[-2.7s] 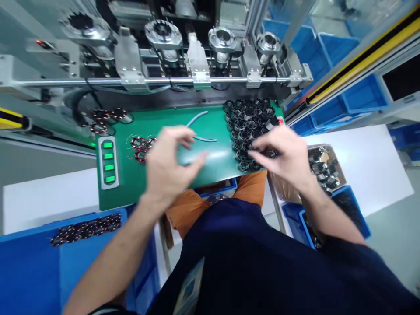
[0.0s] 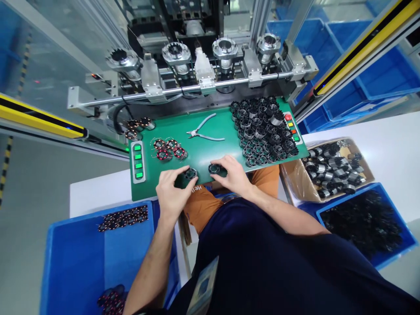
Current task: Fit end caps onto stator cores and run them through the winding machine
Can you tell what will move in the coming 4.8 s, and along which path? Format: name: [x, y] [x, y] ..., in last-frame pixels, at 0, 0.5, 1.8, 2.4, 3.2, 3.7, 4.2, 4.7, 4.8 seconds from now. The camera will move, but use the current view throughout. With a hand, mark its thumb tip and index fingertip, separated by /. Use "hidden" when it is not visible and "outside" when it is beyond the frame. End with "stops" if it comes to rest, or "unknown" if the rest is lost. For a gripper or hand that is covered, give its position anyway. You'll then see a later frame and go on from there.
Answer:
black-capped unwound stator core: [187, 178] [191, 179] [222, 40] [226, 44] stops
black-capped unwound stator core: [217, 170] [216, 170] [269, 34] [270, 43] stops
left hand: [195, 175]/[189, 167] [197, 176]/[194, 169] [224, 51]/[225, 36] [186, 45]/[170, 15] [133, 62]/[132, 52] [191, 68]/[188, 45] [162, 113]/[153, 91] [189, 154]/[184, 157] [192, 158]/[187, 161]
right hand: [208, 174]/[208, 165] [209, 173]/[206, 166] [265, 46]/[265, 33] [270, 59]/[264, 41] [268, 51]/[263, 39] [218, 67]/[218, 47] [266, 44]/[267, 19] [299, 137]/[307, 129] [294, 144]/[301, 137]

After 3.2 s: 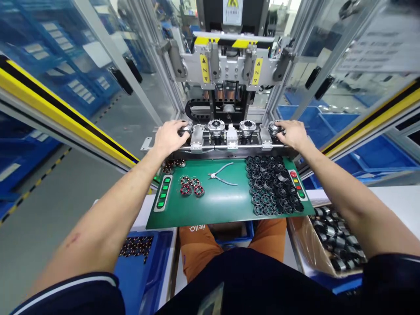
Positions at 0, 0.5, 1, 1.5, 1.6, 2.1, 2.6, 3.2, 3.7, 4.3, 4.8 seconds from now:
stator with red windings: [199, 191] [199, 191] [199, 191] [199, 191] [201, 195] [236, 257] [249, 257] [245, 252] [248, 250] [245, 261] [246, 255]
left hand: [190, 131]/[190, 125] [223, 136]/[224, 124] [199, 164]/[197, 150] [207, 194]/[202, 196] [209, 198]/[204, 200] [242, 267]/[229, 248] [249, 268]/[243, 249] [237, 260]/[241, 259] [239, 254]/[237, 249] [241, 254]/[241, 254] [241, 266]/[233, 246]
right hand: [276, 131]/[273, 123] [241, 136]/[242, 125] [274, 129]/[276, 116] [303, 194]/[311, 188] [299, 199]/[306, 193] [300, 228]/[300, 220] [250, 256]/[248, 241] [245, 253]/[245, 243] [246, 258]/[249, 243] [244, 271]/[243, 253] [245, 266]/[247, 241]

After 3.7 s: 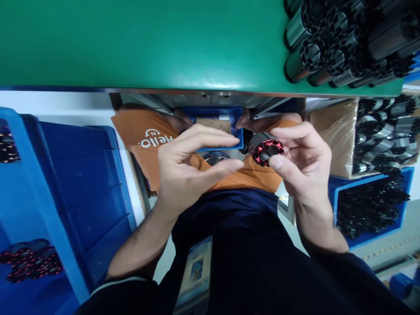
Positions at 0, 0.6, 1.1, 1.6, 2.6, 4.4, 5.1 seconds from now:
stator with red windings: [266, 150] [254, 170] [256, 160] [247, 175] [242, 161] [258, 181] [256, 172]
left hand: [244, 157]/[239, 149] [248, 157]/[245, 158] [245, 177]/[227, 144] unknown
right hand: [264, 165]/[273, 136] [252, 186]/[254, 155] [256, 178]/[263, 135] [257, 168]/[261, 163] [259, 174]/[267, 159] [282, 164]/[300, 143] [284, 202]/[296, 184]

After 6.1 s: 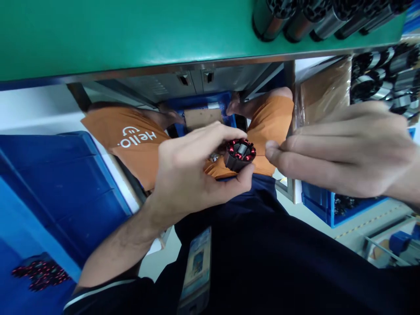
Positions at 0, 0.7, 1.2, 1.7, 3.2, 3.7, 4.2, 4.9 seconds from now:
stator with red windings: [217, 120] [170, 43] outside stops
stator with red windings: hidden hidden hidden hidden [252, 98] [241, 131] [235, 127] [208, 139]
right hand: [260, 164]/[280, 164] [251, 149]/[254, 142] [241, 191]/[234, 180] [215, 145]/[202, 79] [249, 115]/[262, 82] [248, 142]/[256, 93] [238, 138]/[250, 98] [261, 130]/[263, 122]

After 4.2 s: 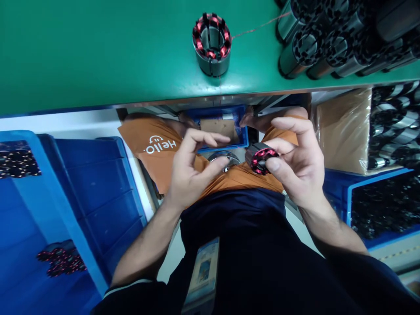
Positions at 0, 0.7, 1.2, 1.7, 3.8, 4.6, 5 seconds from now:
stator with red windings: [261, 158] [239, 168] [237, 165] [242, 175] [253, 173] [256, 170] [145, 88]
left hand: [239, 161]/[225, 149] [262, 167]/[252, 154] [273, 173]/[250, 154] [263, 174]/[259, 159] [259, 181]/[264, 167] [257, 174]/[267, 174] [176, 99]/[166, 96]
right hand: [260, 164]/[271, 126] [282, 159]/[284, 151] [258, 167]/[262, 159] [252, 170]/[249, 165] [267, 187]/[299, 187] [273, 194]/[289, 189] [285, 177]/[276, 154]

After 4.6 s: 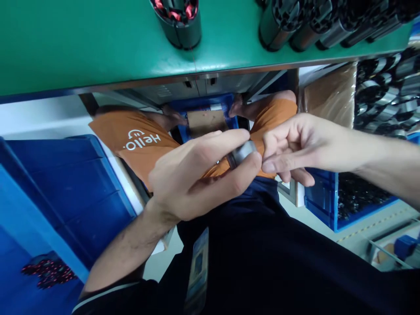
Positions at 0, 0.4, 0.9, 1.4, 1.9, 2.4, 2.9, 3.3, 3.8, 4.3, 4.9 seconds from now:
stator with red windings: [242, 155] [99, 64] outside stops
stator with copper windings: hidden hidden hidden hidden hidden hidden [257, 148] hidden hidden hidden [218, 159]
left hand: [243, 159]/[253, 157] [132, 72]/[116, 67] unknown
right hand: [260, 177]/[277, 171] [273, 161]/[262, 136] [260, 186]/[243, 186] [254, 167]/[232, 84] [311, 107]/[298, 45] [267, 140]/[257, 79] [250, 174]/[248, 99] [228, 187]/[223, 111] [267, 148]/[274, 118] [247, 156]/[251, 153] [229, 159]/[234, 146]

